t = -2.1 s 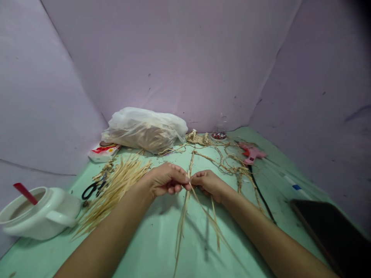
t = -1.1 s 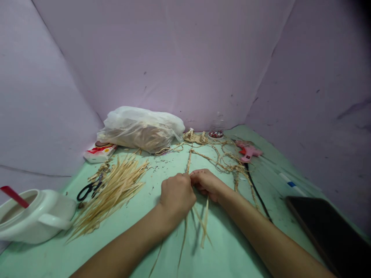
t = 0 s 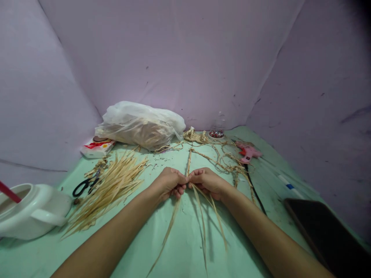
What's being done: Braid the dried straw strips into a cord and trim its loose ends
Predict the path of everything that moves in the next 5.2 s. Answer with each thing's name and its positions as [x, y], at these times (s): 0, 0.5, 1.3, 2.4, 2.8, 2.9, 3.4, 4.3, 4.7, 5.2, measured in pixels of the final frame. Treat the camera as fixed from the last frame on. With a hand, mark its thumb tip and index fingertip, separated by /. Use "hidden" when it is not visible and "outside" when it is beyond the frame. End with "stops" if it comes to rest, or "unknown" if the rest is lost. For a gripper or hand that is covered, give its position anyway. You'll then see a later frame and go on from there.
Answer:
left hand: [191, 180]/[187, 182] [195, 180]/[186, 182] [189, 182]/[188, 184] [184, 186]/[184, 184] [186, 185]/[182, 184] stops
right hand: [186, 181]/[189, 183] [191, 180]/[193, 179] [188, 181]/[191, 184] [191, 195]/[190, 199] [223, 188]/[223, 192] [224, 196]/[222, 200] [230, 238]/[229, 240] [210, 207]/[207, 207] [209, 209]/[210, 212] [212, 211]/[213, 215]

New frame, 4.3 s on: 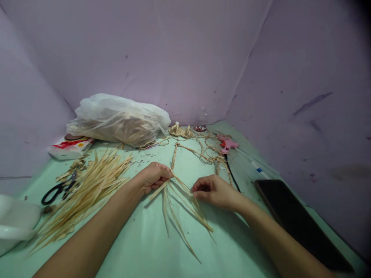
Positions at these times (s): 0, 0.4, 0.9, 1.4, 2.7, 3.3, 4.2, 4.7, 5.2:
right hand: [195, 196]/[193, 196] [194, 198]/[195, 200] [197, 199]/[198, 202] [198, 200]/[199, 203] [197, 167]/[193, 165] [173, 176]/[174, 180] [174, 175]/[175, 177] [177, 180]/[175, 179] [181, 181]/[178, 185]

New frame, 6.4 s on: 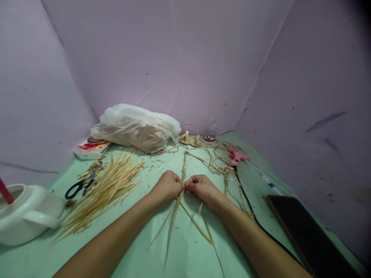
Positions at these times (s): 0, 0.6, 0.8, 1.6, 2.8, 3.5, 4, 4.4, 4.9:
left hand: [181, 190]/[183, 191] [191, 205]/[193, 204] [192, 207]/[191, 208] [185, 191]/[182, 191] [186, 191]/[182, 191] [185, 191]/[183, 192] [181, 193]/[182, 196] [195, 210]/[196, 210] [191, 192]/[192, 196]
right hand: [186, 188]/[186, 188] [187, 187]/[187, 187] [188, 188]/[187, 187] [188, 190]/[184, 189] [212, 174]/[205, 179] [189, 184]/[185, 180] [187, 189]/[186, 191] [190, 190]/[189, 190] [189, 189]/[190, 191]

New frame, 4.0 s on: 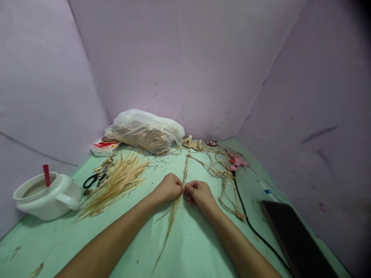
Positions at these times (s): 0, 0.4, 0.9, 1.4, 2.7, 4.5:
left hand: [181, 191]/[182, 194] [193, 207]/[193, 207] [190, 191]/[190, 195] [190, 194]/[189, 194] [188, 191]/[184, 191] unknown
right hand: [187, 189]/[186, 190] [189, 189]/[189, 189] [189, 188]/[189, 190] [190, 188]/[190, 191] [189, 194]/[186, 199] [189, 191]/[190, 192]

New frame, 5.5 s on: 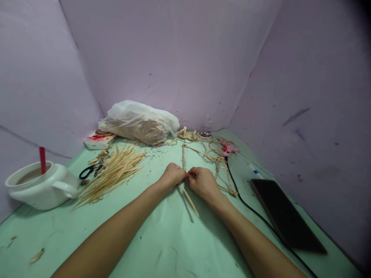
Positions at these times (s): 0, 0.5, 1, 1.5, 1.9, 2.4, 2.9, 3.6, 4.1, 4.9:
left hand: [185, 178]/[182, 176] [184, 178]/[182, 176] [183, 177]/[184, 177] [182, 178]/[181, 178] [182, 180]/[181, 182] [180, 171]/[183, 174] [184, 180]/[182, 179] [185, 180]/[180, 177] [183, 177]/[183, 177] unknown
right hand: [190, 176]/[187, 178] [183, 182]/[184, 187] [200, 160]/[197, 163] [185, 176]/[186, 178] [186, 175]/[186, 178] [185, 175]/[187, 179] [188, 180]/[185, 178] [187, 183]/[185, 185] [187, 169]/[186, 172] [185, 177]/[186, 178]

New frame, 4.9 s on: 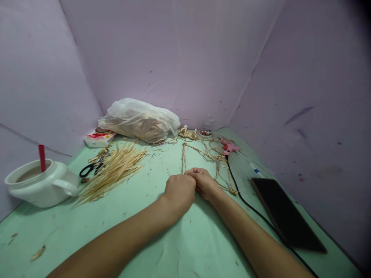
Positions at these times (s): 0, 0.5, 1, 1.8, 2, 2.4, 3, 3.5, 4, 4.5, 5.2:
right hand: [186, 176]/[187, 177] [187, 176]/[187, 178] [190, 178]/[187, 179] [195, 161]/[193, 170] [189, 168]/[188, 173] [185, 177]/[187, 180] [185, 177]/[187, 179] [186, 180]/[186, 178] [190, 180]/[186, 182] [182, 183]/[185, 189] [186, 179]/[189, 182]

